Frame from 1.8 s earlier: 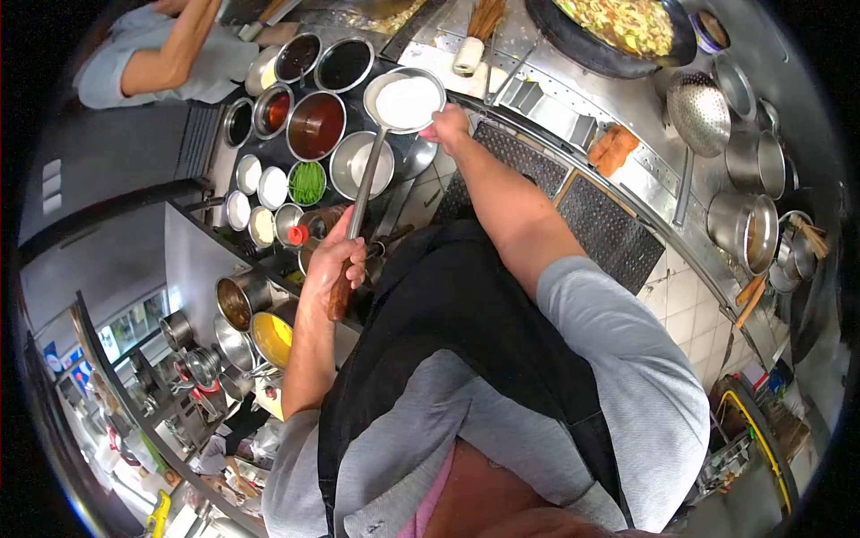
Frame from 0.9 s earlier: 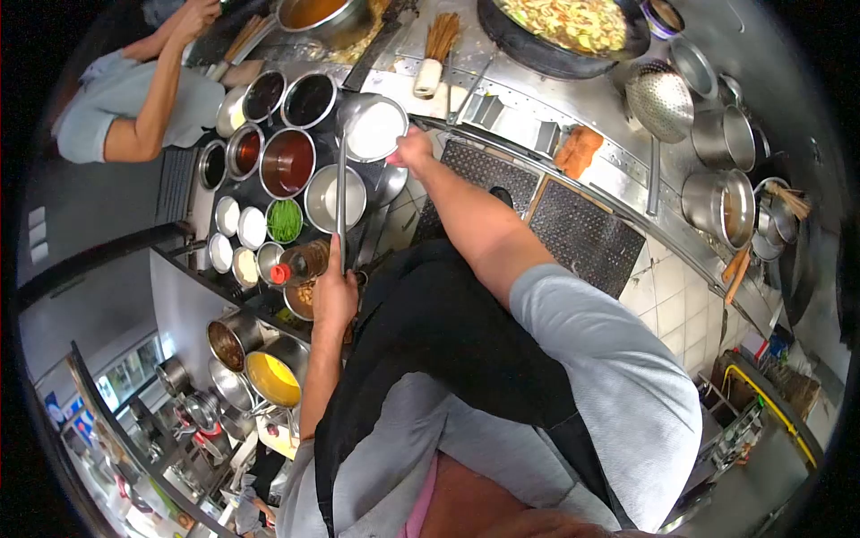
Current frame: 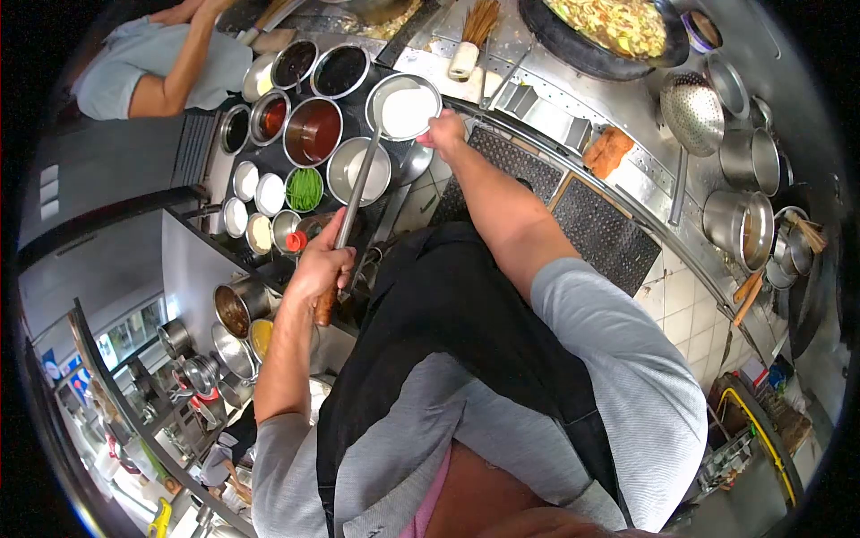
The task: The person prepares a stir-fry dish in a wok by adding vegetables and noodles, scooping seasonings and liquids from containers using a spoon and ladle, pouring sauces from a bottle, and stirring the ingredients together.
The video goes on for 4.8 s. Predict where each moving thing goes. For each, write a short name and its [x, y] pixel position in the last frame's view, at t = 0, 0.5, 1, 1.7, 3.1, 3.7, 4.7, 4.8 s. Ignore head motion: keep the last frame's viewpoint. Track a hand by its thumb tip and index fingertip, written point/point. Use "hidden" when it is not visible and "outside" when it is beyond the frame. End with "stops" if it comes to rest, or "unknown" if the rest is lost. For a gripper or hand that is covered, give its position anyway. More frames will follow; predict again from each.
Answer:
long metal ladle with wooden handle: [360, 186] [360, 183] [359, 187] [377, 180] [356, 170] [373, 174] [351, 181] [353, 183]
left hand: [353, 256]/[345, 210] [348, 251]/[344, 214] [363, 274]/[347, 228] [373, 253]/[362, 210] [359, 242]/[343, 201] [360, 244]/[356, 213] [359, 264]/[341, 222] [361, 262]/[343, 221]
right hand: [430, 122]/[429, 117] [431, 121]/[428, 118] [429, 120]/[428, 120] [432, 122]/[429, 117] [426, 117]/[427, 117] [429, 119]/[427, 116] [505, 181]/[509, 191] [538, 220]/[543, 230]

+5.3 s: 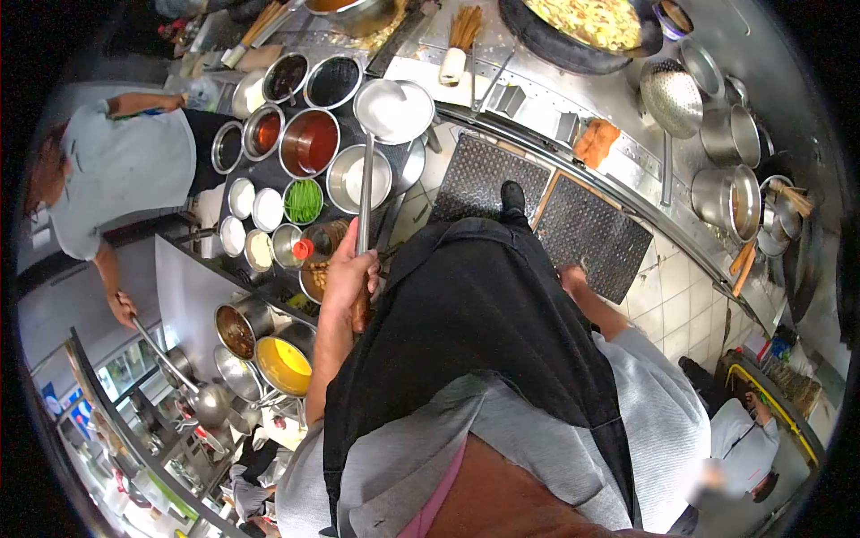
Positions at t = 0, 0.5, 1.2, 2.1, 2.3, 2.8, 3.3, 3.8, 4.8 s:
long metal ladle with wooden handle: [367, 186] [374, 179] [562, 30] outside outside outside outside outside [413, 161]
orange cloth: [595, 141] [595, 141] [596, 139] [634, 158] [637, 154] [633, 149] [627, 166] [642, 180] [626, 157]
left hand: [374, 255]/[359, 218] [356, 255]/[355, 221] [539, 71]/[536, 41] outside [528, 23]/[519, 5] [509, 0]/outside [545, 12]/[543, 7] [525, 10]/outside [454, 230]/[416, 196]
right hand: [558, 270]/[557, 276] [568, 222]/[568, 226] [598, 136]/[611, 134] [647, 153]/[631, 149] [652, 152]/[632, 144] [651, 145]/[627, 136] [643, 161]/[625, 156] [656, 173]/[641, 169] [633, 146]/[617, 148]

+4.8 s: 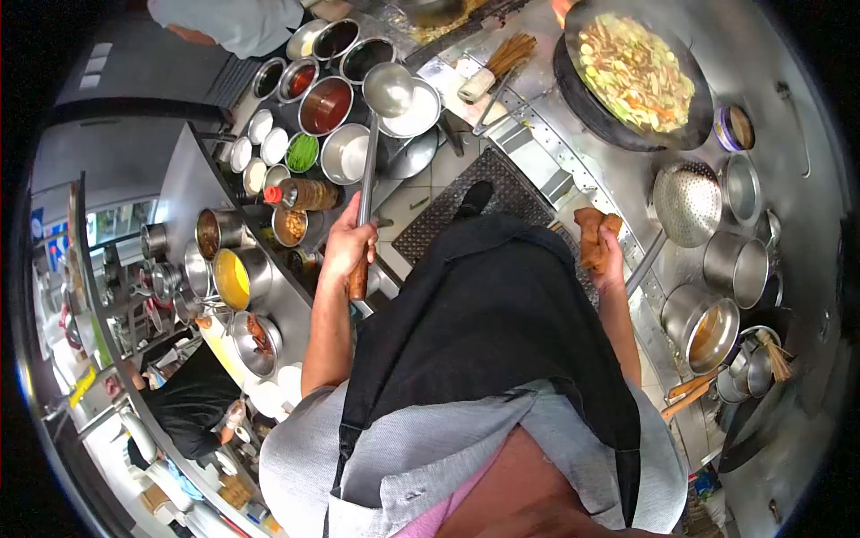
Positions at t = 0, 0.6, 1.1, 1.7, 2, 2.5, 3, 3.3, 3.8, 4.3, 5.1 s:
long metal ladle with wooden handle: [370, 161] [377, 170] [426, 117] [587, 2] [581, 30] [584, 31] [603, 52] [607, 20] [581, 41] [598, 44] [594, 15]
orange cloth: [594, 235] [591, 242] [597, 244] [595, 267] [585, 265] [583, 265] [588, 267] [588, 266] [578, 277] [581, 276] [589, 258]
left hand: [374, 231]/[363, 191] [376, 234]/[368, 201] [393, 186]/[396, 153] [557, 40]/[563, 10] [549, 55]/[564, 33] [549, 49]/[565, 34] [572, 57]/[581, 55] [575, 40]/[586, 23] [547, 54]/[557, 37] [562, 54]/[575, 45] [545, 39]/[562, 15]
right hand: [604, 228]/[591, 223] [600, 232]/[587, 229] [609, 237]/[595, 231] [610, 266]/[601, 259] [597, 265]/[590, 258] [597, 267]/[589, 258] [600, 268]/[593, 259] [600, 267]/[594, 257] [588, 276]/[582, 268] [591, 276]/[585, 268] [603, 257]/[595, 249]

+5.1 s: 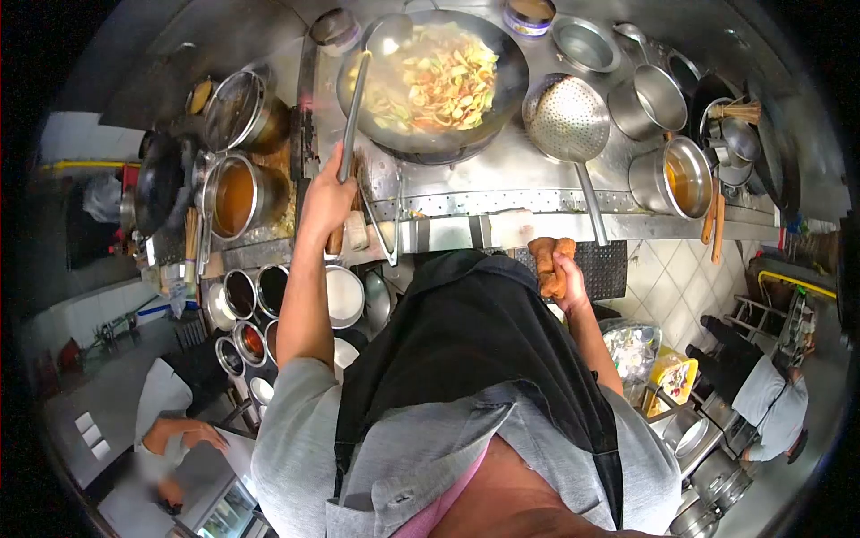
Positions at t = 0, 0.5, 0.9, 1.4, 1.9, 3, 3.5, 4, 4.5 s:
long metal ladle with wooden handle: [353, 114] [369, 137] [353, 133] [378, 151] [374, 187] [371, 371] [351, 307] [356, 121] [365, 112]
orange cloth: [550, 264] [559, 271] [572, 272] [567, 272] [564, 266] [520, 234] [523, 240] [557, 263] [562, 287]
left hand: [352, 182]/[338, 144] [370, 208]/[358, 168] [339, 203]/[341, 161] [383, 204]/[368, 175] [410, 261]/[385, 231] [413, 403]/[392, 392] [388, 378]/[366, 350] [360, 169]/[342, 140] [355, 164]/[348, 132]
right hand: [558, 254]/[547, 251] [567, 262]/[555, 259] [578, 262]/[567, 259] [573, 261]/[561, 258] [568, 256]/[559, 254] [513, 235]/[515, 218] [517, 240]/[518, 222] [550, 268]/[551, 257] [552, 288]/[553, 279]

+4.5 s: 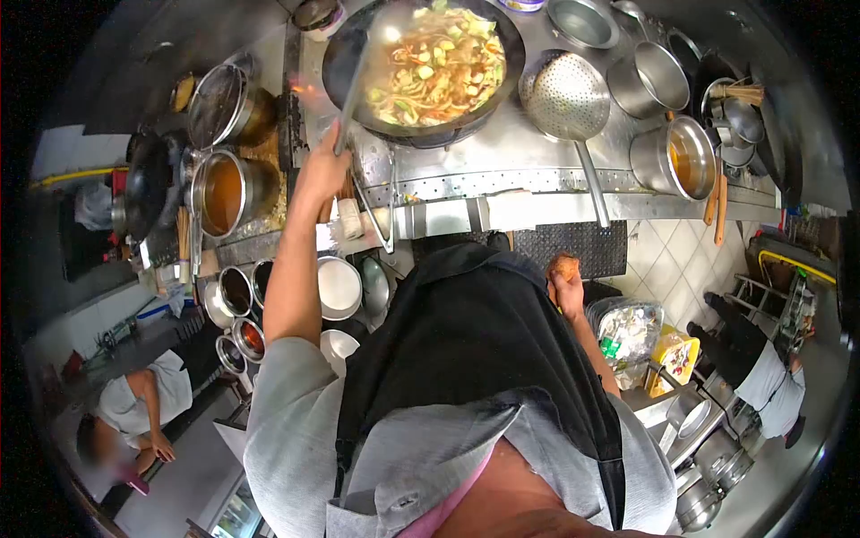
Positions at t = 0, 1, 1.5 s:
long metal ladle with wooden handle: [352, 97] [364, 104] [375, 148]
left hand: [344, 152]/[335, 119] [350, 147]/[348, 116] [369, 170]/[376, 155]

